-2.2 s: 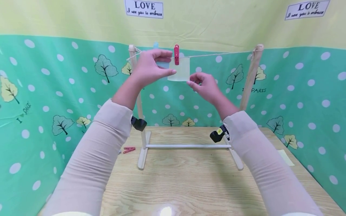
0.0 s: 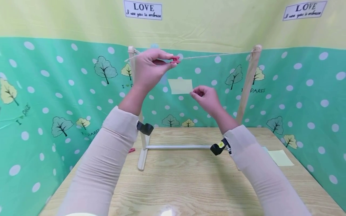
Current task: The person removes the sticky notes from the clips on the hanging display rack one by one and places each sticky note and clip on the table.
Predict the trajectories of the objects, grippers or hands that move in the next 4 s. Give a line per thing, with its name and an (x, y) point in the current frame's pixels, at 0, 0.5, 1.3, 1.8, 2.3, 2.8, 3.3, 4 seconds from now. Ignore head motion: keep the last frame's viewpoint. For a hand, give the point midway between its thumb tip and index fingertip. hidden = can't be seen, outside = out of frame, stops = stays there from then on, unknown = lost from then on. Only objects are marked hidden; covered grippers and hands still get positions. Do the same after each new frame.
red clothespin: (175, 59) (172, 65) (168, 90) (157, 101) (147, 115) (135, 123) (128, 130) (115, 141)
pale green sticky note: (181, 86) (188, 90) (199, 102) (211, 111) (222, 118) (230, 124) (240, 131) (251, 143)
left hand: (173, 59) (169, 65) (164, 90) (152, 101) (141, 113) (129, 123) (120, 132) (108, 143)
right hand: (189, 93) (195, 98) (208, 112) (220, 122) (230, 130) (240, 135) (250, 142) (260, 154)

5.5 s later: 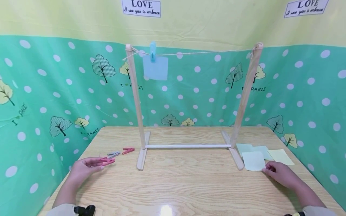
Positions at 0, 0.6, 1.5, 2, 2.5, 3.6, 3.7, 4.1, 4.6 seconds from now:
left hand: (100, 165) (101, 166) (98, 164) (100, 154) (112, 148) (133, 130) (135, 127) (139, 111) (140, 91)
right hand: (263, 172) (264, 172) (263, 161) (252, 154) (240, 150) (217, 135) (215, 132) (205, 120) (192, 104)

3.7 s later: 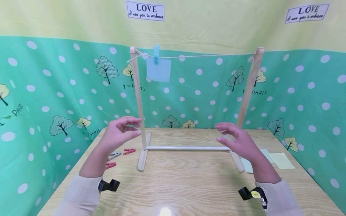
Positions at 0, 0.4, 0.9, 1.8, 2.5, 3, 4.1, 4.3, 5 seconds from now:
blue sticky note: (159, 70) (159, 70) (159, 70) (159, 70) (159, 70) (159, 70) (160, 74) (162, 74) (163, 78)
left hand: (138, 127) (142, 112) (143, 92) (144, 66) (151, 53) (152, 52) (156, 54) (158, 57) (156, 59)
right hand: (216, 134) (207, 122) (194, 106) (178, 92) (165, 82) (163, 85) (163, 85) (164, 85) (166, 90)

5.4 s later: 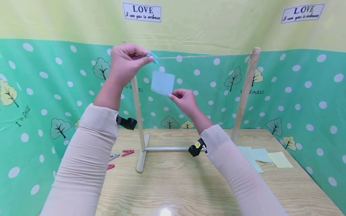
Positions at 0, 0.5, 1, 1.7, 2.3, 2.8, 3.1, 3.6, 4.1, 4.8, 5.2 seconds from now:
light blue clothespin: (153, 58) (150, 58) (153, 77) (148, 95) (136, 110) (129, 120) (124, 127) (118, 137) (114, 149) (115, 158) (120, 159)
blue sticky note: (163, 83) (166, 88) (173, 94) (189, 104) (200, 116) (213, 122) (222, 125) (233, 131) (242, 136) (255, 148) (262, 153)
left hand: (149, 55) (146, 56) (150, 76) (144, 96) (132, 111) (124, 121) (119, 127) (113, 138) (108, 148) (110, 158) (113, 161)
right hand: (167, 96) (170, 101) (178, 107) (194, 118) (207, 130) (220, 137) (229, 140) (239, 146) (249, 150) (262, 163) (271, 167)

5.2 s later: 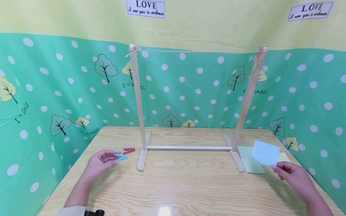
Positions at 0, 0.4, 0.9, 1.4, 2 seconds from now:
light blue clothespin: (121, 158) (126, 156) (126, 157) (127, 158) (129, 160)
blue sticky note: (265, 154) (272, 160) (276, 169) (273, 168) (271, 171)
left hand: (114, 159) (119, 157) (119, 157) (119, 159) (122, 160)
right hand: (274, 168) (282, 175) (285, 182) (286, 180) (283, 178)

